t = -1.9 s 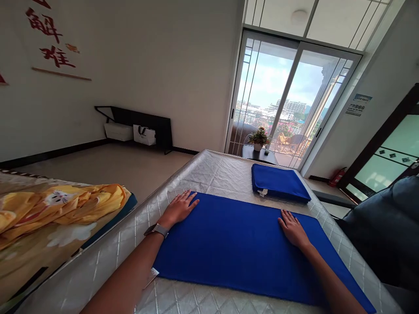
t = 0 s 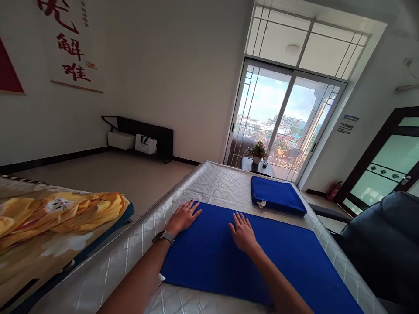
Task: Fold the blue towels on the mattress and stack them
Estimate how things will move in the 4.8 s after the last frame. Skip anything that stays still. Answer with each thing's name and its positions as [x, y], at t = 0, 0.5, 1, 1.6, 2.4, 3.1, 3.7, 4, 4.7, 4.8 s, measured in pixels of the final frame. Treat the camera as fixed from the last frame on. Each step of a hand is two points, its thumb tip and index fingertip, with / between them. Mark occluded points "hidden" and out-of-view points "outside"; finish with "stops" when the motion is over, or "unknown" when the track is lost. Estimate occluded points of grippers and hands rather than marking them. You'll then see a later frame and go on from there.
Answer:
left hand: [201, 211]/[199, 203] [201, 211]/[199, 203] [201, 210]/[199, 203] [200, 209]/[198, 202] [193, 238]/[194, 221] unknown
right hand: [229, 223]/[233, 214] [256, 227]/[260, 218] [302, 234]/[309, 230] [302, 234]/[308, 230] [303, 235]/[309, 231] [275, 229]/[281, 221] [218, 239]/[228, 225] [278, 253]/[285, 240] [314, 259]/[322, 251] [314, 259]/[322, 251]

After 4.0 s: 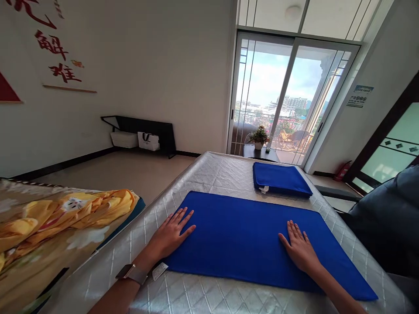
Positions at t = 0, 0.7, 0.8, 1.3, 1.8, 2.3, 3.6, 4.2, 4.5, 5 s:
left hand: [194, 228]/[194, 211] [193, 226]/[196, 209] [193, 225]/[197, 210] [187, 249]/[190, 225] [187, 252]/[191, 229] [187, 253]/[191, 230] [184, 250]/[188, 229] stops
right hand: [281, 236]/[289, 223] [319, 240]/[328, 231] [319, 240]/[328, 232] [321, 242]/[328, 233] [290, 243]/[288, 229] [204, 252]/[214, 229] [348, 301]/[338, 279] [283, 253]/[283, 238] [232, 239]/[239, 223] [305, 242]/[311, 229]

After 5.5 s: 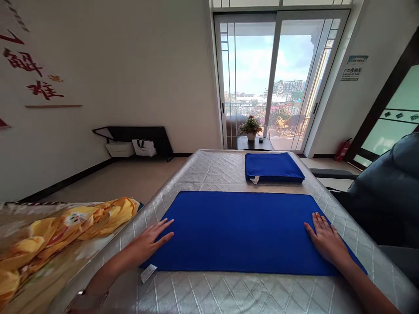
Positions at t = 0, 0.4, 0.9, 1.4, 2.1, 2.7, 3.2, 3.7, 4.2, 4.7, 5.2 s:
left hand: [170, 233]/[175, 219] [189, 199]/[189, 192] stops
right hand: [307, 227]/[314, 215] [308, 229]/[313, 216] [303, 224]/[309, 212] [196, 209]/[204, 197] [283, 202]/[287, 194] [300, 201]/[304, 194] [300, 201]/[303, 194] unknown

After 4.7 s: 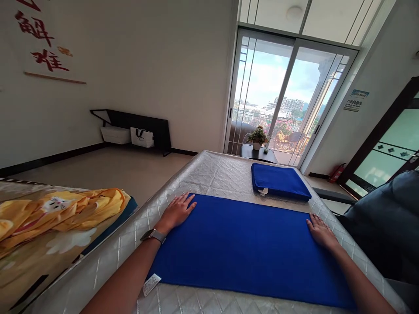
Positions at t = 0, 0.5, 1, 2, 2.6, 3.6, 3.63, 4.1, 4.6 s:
right hand: [309, 221]/[311, 213] [259, 211]/[259, 204] [215, 211]/[222, 201] [312, 222]/[317, 215] [314, 222]/[316, 215] [218, 212]/[224, 203] [220, 212]/[227, 202] [286, 218]/[291, 210] [315, 221]/[317, 214]

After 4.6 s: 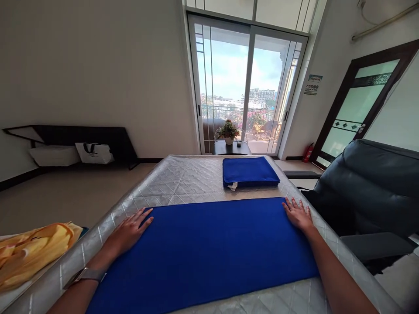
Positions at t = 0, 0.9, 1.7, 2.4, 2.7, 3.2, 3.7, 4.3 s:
right hand: [284, 205]/[287, 198] [216, 209]/[218, 194] [190, 200]/[192, 193] [300, 193]/[288, 188] [303, 190]/[292, 187] [272, 200]/[268, 194] [282, 204]/[285, 197] [259, 213]/[263, 201]

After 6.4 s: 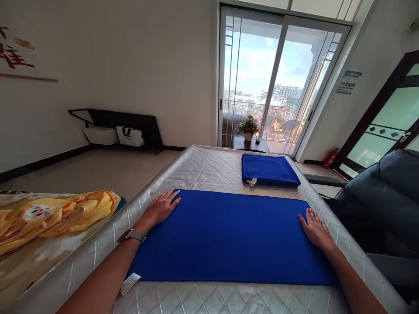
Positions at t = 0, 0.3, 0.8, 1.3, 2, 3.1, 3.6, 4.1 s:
right hand: [300, 218]/[308, 210] [300, 217]/[307, 210] [301, 218]/[308, 210] [301, 218]/[308, 210] [204, 237]/[216, 216] [318, 246]/[326, 231] [321, 248]/[328, 233] [297, 231]/[300, 221]

